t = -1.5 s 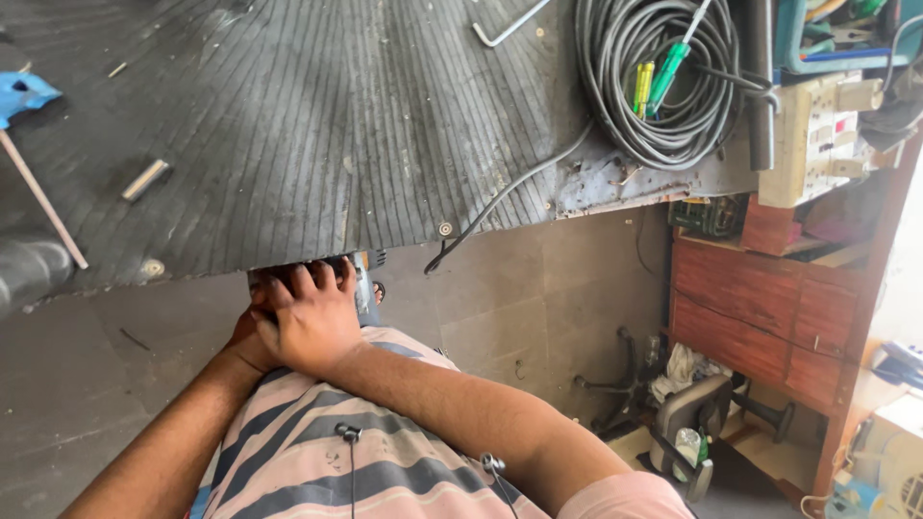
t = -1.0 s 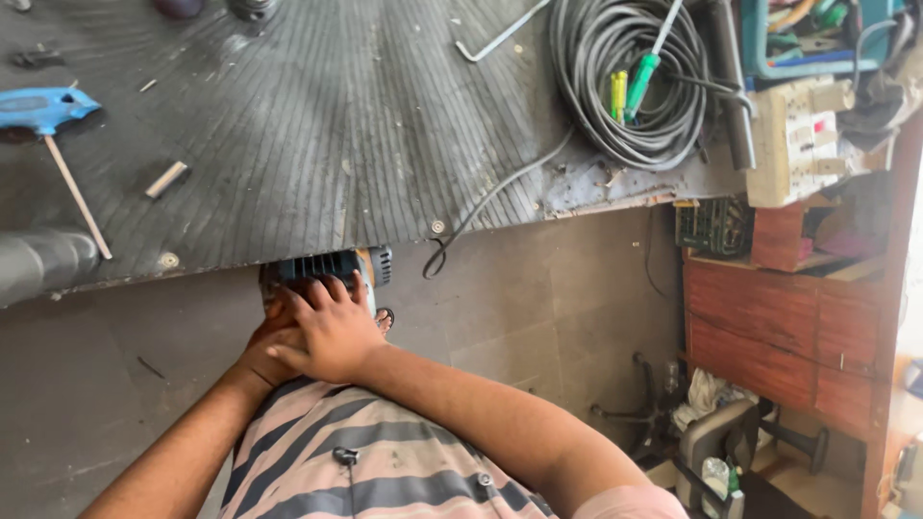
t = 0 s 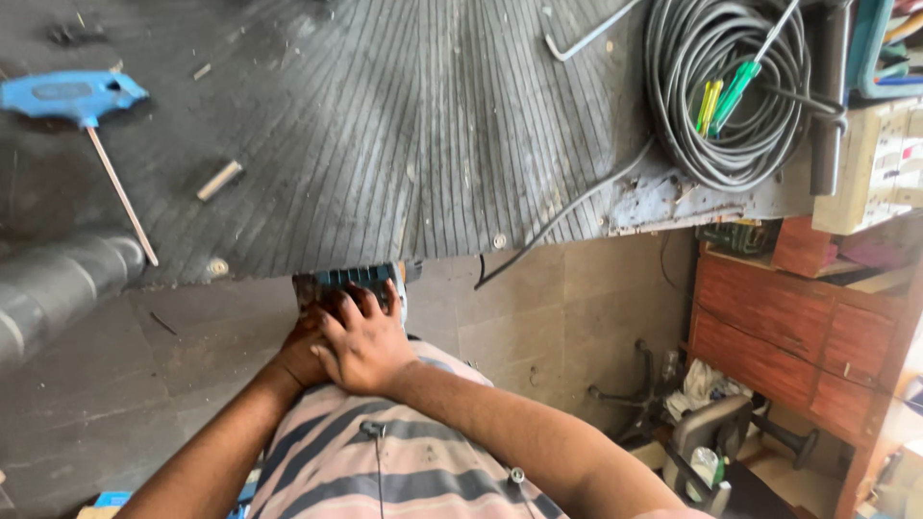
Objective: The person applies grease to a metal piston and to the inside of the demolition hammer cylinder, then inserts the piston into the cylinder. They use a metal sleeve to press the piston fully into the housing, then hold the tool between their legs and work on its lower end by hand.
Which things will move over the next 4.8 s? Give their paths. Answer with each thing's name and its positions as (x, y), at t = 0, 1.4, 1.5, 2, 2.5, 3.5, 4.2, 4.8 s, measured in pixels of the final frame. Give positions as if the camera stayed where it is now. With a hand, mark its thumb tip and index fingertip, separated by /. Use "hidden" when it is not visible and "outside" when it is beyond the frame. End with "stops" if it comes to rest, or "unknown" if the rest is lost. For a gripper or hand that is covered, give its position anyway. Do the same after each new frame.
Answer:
round metal piston: outside outside outside (392, 52) (410, 327) (361, 358) (369, 343) (366, 331)
short steel piston pin: (219, 180) (219, 180) (219, 180) (219, 180) hidden hidden (330, 339) (329, 323)
left hand: (379, 337)/(394, 294) (369, 337)/(365, 306) (367, 336)/(362, 304) (363, 314)/(353, 280) (254, 241)/(240, 201) (314, 331)/(314, 314) (337, 323)/(350, 318) (331, 329)/(337, 304)
right hand: (317, 353)/(317, 312) (330, 25)/outside (324, 8)/outside (370, 101)/outside (405, 345)/(430, 271) (362, 366)/(375, 336) (353, 347)/(387, 323) (346, 333)/(386, 306)

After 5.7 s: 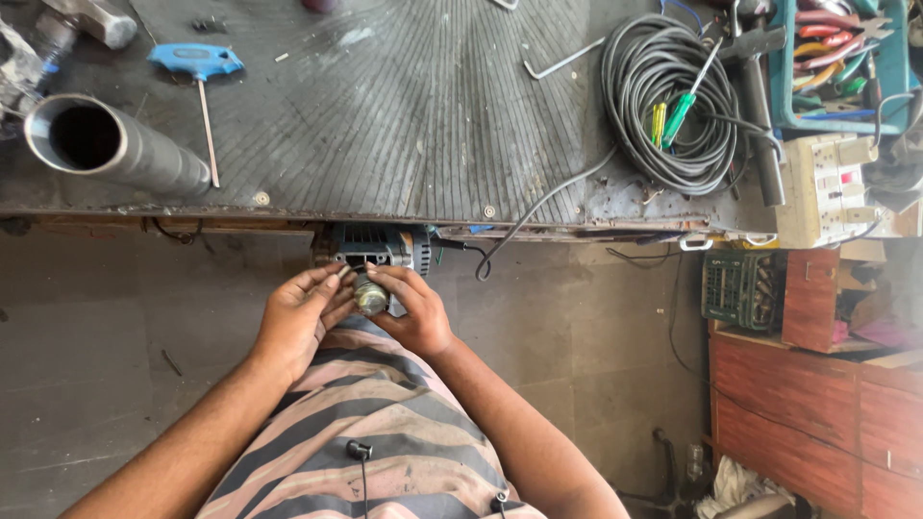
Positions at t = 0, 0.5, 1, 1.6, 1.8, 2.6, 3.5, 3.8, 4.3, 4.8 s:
short steel piston pin: (345, 271) (339, 289) (344, 298) (345, 299) (346, 300) (319, 304) (311, 306) stops
left hand: (336, 266)/(350, 254) (341, 288)/(350, 274) (340, 292)/(349, 280) (351, 286)/(352, 282) (352, 288)/(354, 286) (336, 298)/(337, 297) (333, 304)/(331, 295) (334, 290)/(338, 294) (333, 289)/(339, 296) (333, 303)/(330, 293)

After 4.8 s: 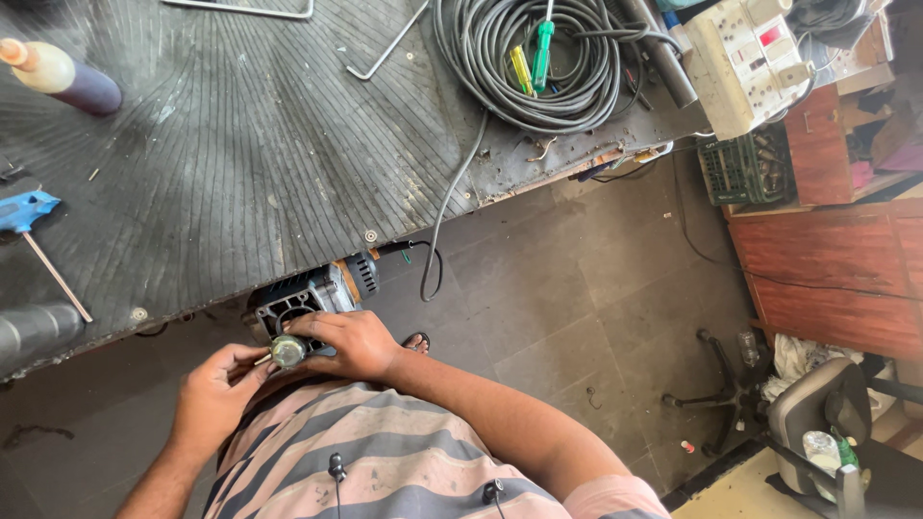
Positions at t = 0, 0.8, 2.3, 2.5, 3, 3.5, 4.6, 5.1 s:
short steel piston pin: (263, 360) (263, 358) hidden (306, 323) (309, 326) (314, 328) (317, 322) (302, 330)
left hand: (271, 363)/(269, 353) (272, 356)/(276, 350) (267, 332)/(291, 317) (269, 333)/(290, 313) (270, 335)/(297, 309) (265, 330)/(295, 301) (267, 327)/(300, 301) (259, 324)/(298, 304)
right hand: (303, 366)/(292, 328) (299, 368)/(289, 327) (308, 343)/(275, 314) (315, 329)/(298, 307) (319, 333)/(314, 318) (318, 337)/(314, 324) (318, 329)/(313, 317) (306, 337)/(304, 324)

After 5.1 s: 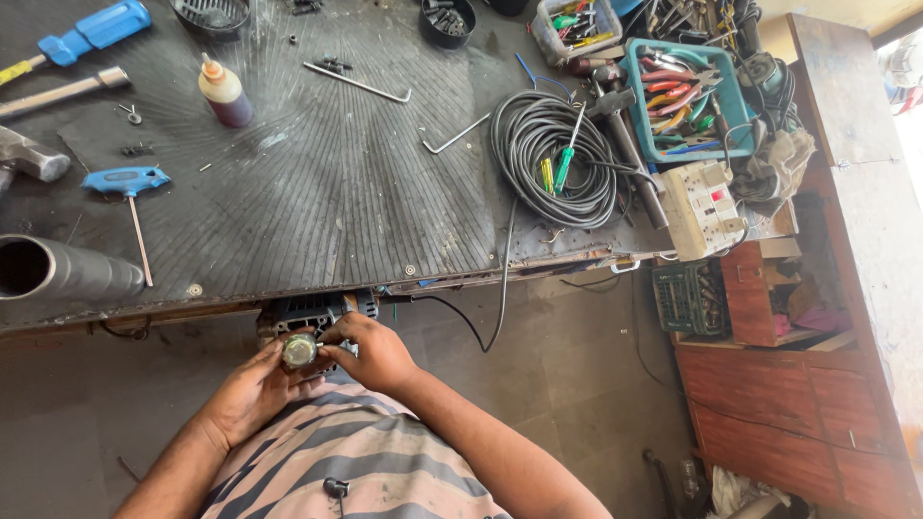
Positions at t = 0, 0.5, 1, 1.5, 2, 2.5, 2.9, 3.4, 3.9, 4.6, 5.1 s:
left hand: (285, 332)/(320, 323) (304, 365)/(310, 329) (309, 367)/(305, 330) (304, 369)/(302, 328) (307, 366)/(309, 326) (305, 368)/(310, 329) (305, 369)/(310, 330) (308, 357)/(309, 318) (306, 349)/(296, 314) (293, 327)/(305, 302) (284, 310)/(306, 283)
right hand: (323, 354)/(324, 342) (320, 351)/(321, 338) (338, 351)/(339, 338) (343, 350)/(343, 337) (343, 349)/(344, 339) (336, 349)/(339, 342) (325, 354)/(325, 346) (326, 352)/(324, 340) (329, 374)/(321, 338) (337, 378)/(321, 329) (343, 379)/(329, 331)

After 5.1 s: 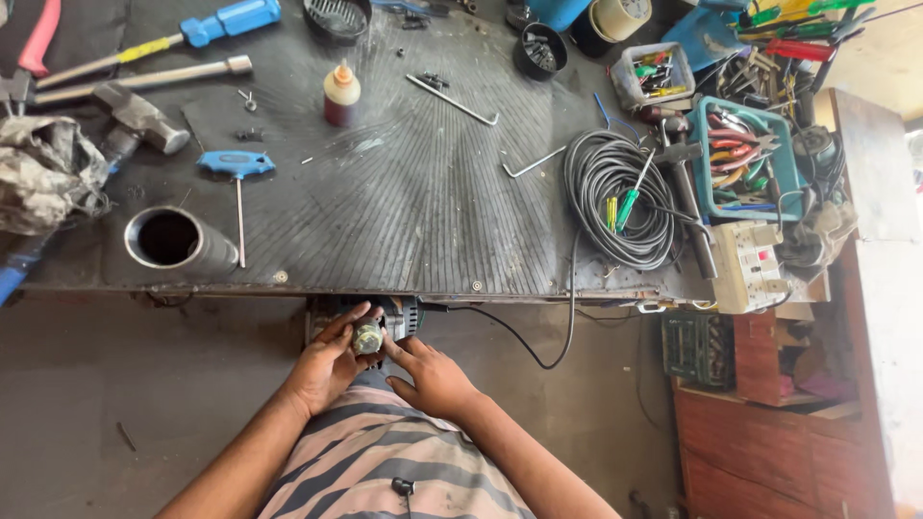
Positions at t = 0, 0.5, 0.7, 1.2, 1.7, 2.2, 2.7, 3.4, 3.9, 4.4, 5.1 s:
hollow steel cylinder sleeve: (180, 242) (180, 242) (180, 242) (180, 242) (319, 318) (454, 411) (412, 390) (422, 386) (414, 382) (413, 383) (374, 372)
left hand: (357, 311)/(379, 287) (358, 314)/(389, 304) (355, 314)/(384, 302) (356, 312)/(370, 303) (363, 307)/(384, 288) (361, 314)/(382, 303) (358, 323)/(381, 312) (357, 322)/(381, 311) (356, 323)/(383, 311) (359, 326)/(382, 313) (365, 341)/(389, 321)
right hand: (391, 385)/(383, 335) (390, 389)/(387, 346) (401, 384)/(394, 354) (235, 315)/(252, 208) (280, 353)/(276, 305) (448, 449)/(472, 406) (419, 427)/(427, 368) (423, 422)/(429, 375) (419, 418)/(424, 371) (422, 420)/(425, 369) (379, 406)/(386, 356)

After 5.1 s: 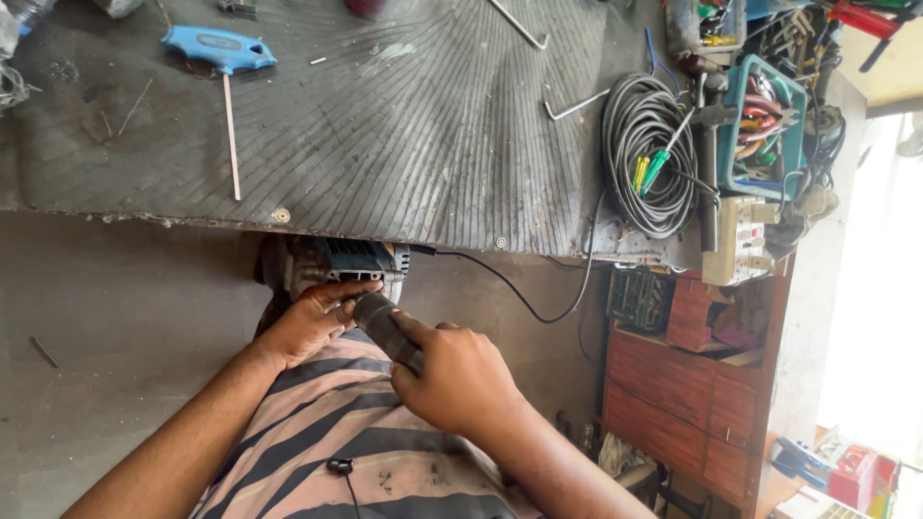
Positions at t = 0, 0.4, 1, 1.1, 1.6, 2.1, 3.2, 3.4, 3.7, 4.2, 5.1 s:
hollow steel cylinder sleeve: (391, 332) (380, 320) (369, 337) (369, 339) (373, 344) (384, 337) (373, 347) (375, 342) (376, 337) (372, 343) (381, 330)
left hand: (375, 293)/(399, 269) (366, 296)/(376, 254) (363, 330)/(348, 274) (363, 334)/(344, 274) (357, 333)/(351, 287) (369, 359)/(395, 304) (391, 345)/(396, 325) (394, 336)/(400, 314) (393, 333)/(398, 311) (391, 337)/(395, 316) (395, 324)/(401, 307)
right hand: (399, 370)/(402, 313) (377, 361)/(391, 305) (354, 375)/(364, 337) (351, 379)/(359, 345) (369, 367)/(378, 341) (375, 358)/(375, 337) (366, 364)/(373, 352) (368, 360)/(378, 347) (367, 356)/(373, 342) (366, 362)/(376, 350) (367, 363)/(388, 350)

